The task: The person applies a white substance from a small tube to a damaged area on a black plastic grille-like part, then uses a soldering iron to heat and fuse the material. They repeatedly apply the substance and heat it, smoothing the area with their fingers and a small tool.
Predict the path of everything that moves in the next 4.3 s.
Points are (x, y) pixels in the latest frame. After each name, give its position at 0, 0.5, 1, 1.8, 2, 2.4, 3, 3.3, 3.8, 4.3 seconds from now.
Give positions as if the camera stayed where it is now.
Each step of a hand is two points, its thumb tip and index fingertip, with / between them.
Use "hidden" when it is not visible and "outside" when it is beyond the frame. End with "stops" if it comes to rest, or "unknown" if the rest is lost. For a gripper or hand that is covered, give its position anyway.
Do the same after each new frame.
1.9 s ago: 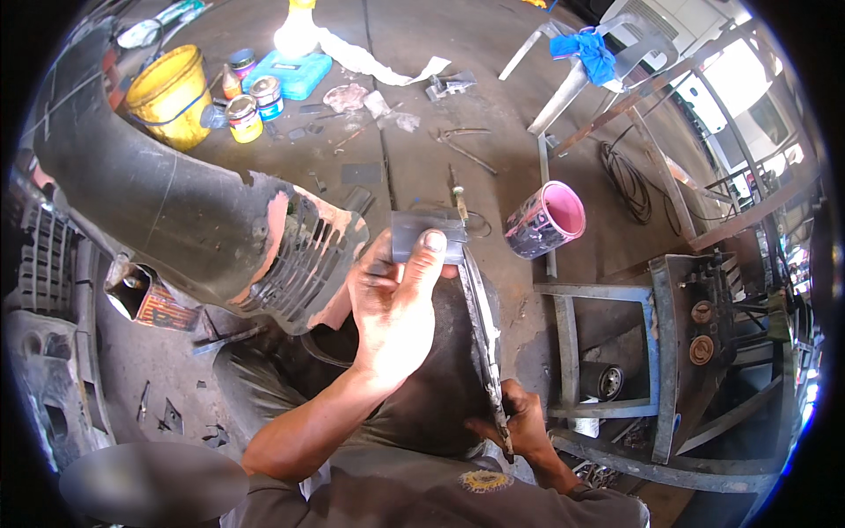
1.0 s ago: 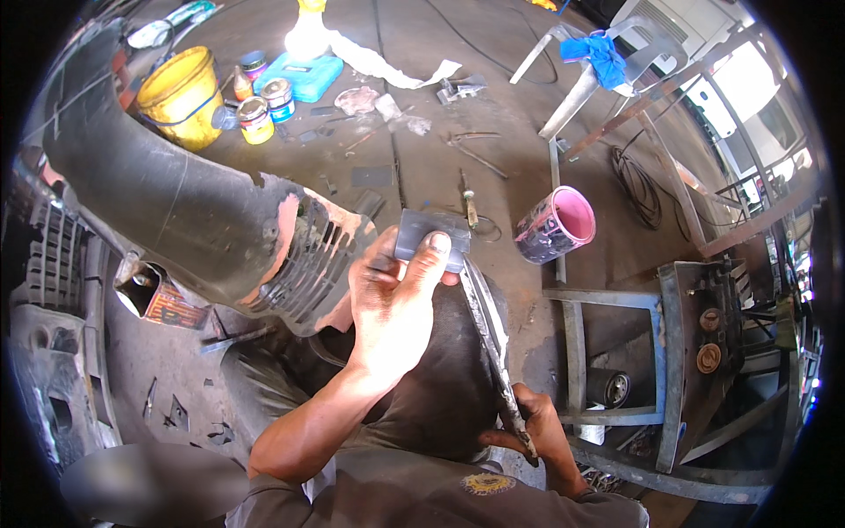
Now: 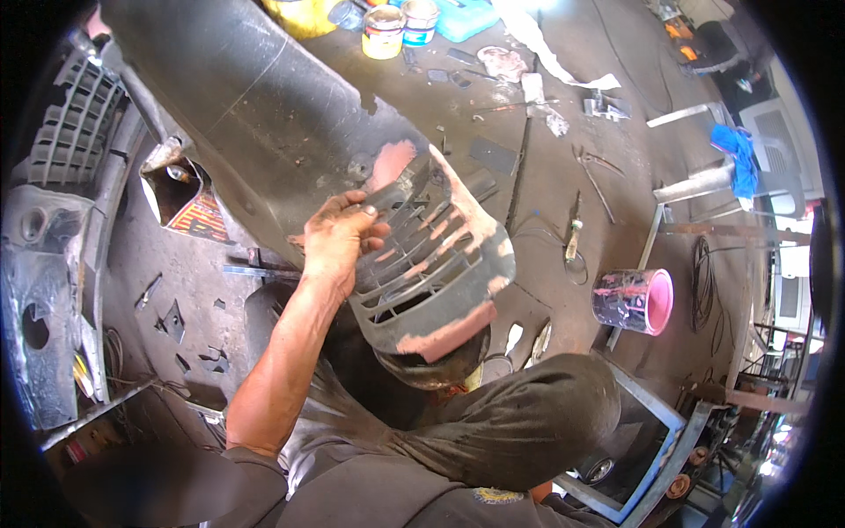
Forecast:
small dark grey plastic patch: (387, 201) (424, 215) (434, 222) (437, 225) (439, 225) (441, 219) (441, 218) (441, 215) (439, 217) (446, 220)
left hand: (372, 209)/(362, 196) (411, 219)/(402, 210) (416, 223)/(413, 216) (412, 227)/(410, 222) (399, 241)/(403, 232) (398, 241)/(407, 226) (401, 238)/(409, 222) (401, 234)/(409, 218) (398, 235)/(409, 211) (408, 226)/(411, 215)
right hand: (536, 383)/(542, 377) (478, 205)/(471, 204) (453, 210)/(441, 204) (450, 205)/(443, 203) (451, 203)/(443, 200) (453, 205)/(450, 198) stops

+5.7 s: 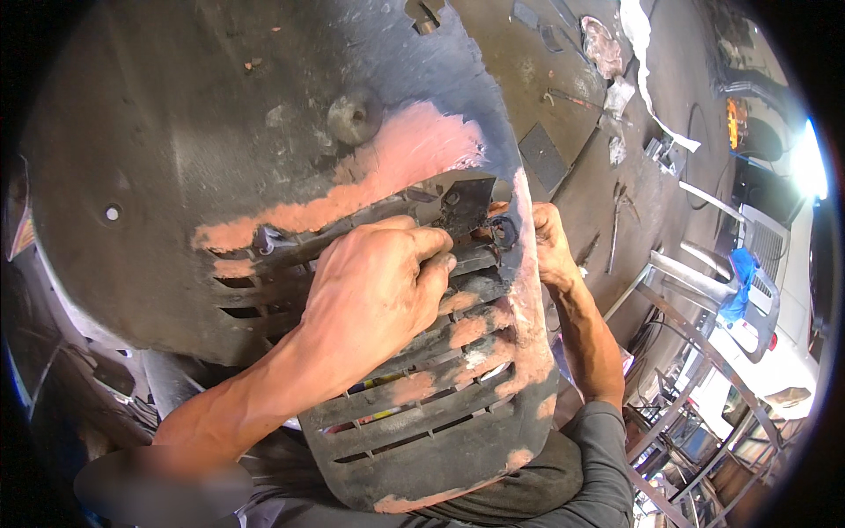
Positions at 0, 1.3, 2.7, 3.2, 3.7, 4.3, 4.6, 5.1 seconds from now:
small dark grey plastic patch: (471, 259) (454, 252) (471, 256) (474, 255) (473, 255) (472, 255) (471, 256) (479, 255)
left hand: (437, 265)/(436, 244) (410, 278)/(417, 252) (430, 283)/(430, 259) (430, 285)/(430, 258) unknown

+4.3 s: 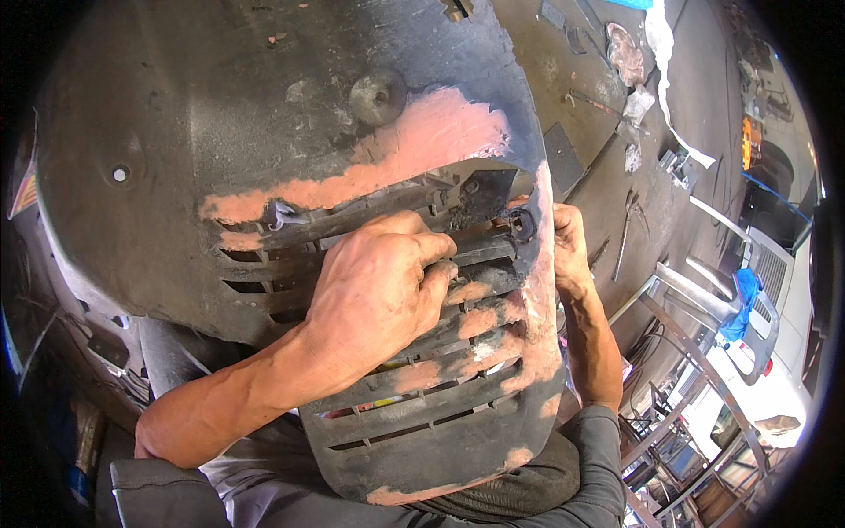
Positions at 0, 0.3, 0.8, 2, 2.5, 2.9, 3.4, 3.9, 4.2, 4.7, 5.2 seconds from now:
small dark grey plastic patch: (483, 247) (483, 247) (482, 246) (492, 244) (569, 229) (573, 445) (507, 396) (548, 369) (559, 368) (556, 361) (550, 358)
large metal shears: hidden hidden hidden hidden hidden (552, 484) (445, 367) (438, 366) (463, 378) (461, 368) (458, 374)
left hand: (436, 271)/(441, 247) (425, 271)/(438, 250) (417, 284)/(446, 253) (476, 310)/(451, 276) (441, 315)/(462, 266) (590, 462)/(591, 408) (506, 399)/(510, 386) (543, 373)/(549, 362) (565, 374)/(571, 346) (562, 368)/(570, 341) (551, 368)/(559, 345)
right hand: (510, 237)/(506, 223) (512, 237)/(508, 228) (515, 240)/(511, 217) (552, 235)/(545, 228) (582, 234)/(581, 222) (600, 424)/(614, 427) (415, 394)/(443, 391) (409, 406)/(426, 390) (426, 445)/(434, 413) (417, 429)/(435, 405) (423, 429)/(434, 418)

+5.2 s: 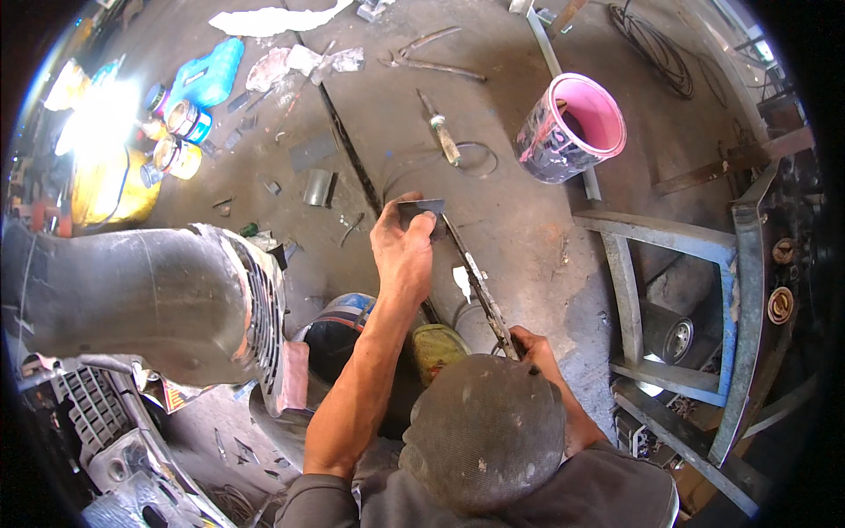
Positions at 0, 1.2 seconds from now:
small dark grey plastic patch: (421, 214) (399, 250)
left hand: (427, 217)/(420, 197) (369, 274)/(393, 224)
right hand: (498, 363)/(501, 345) (504, 239)/(492, 221)

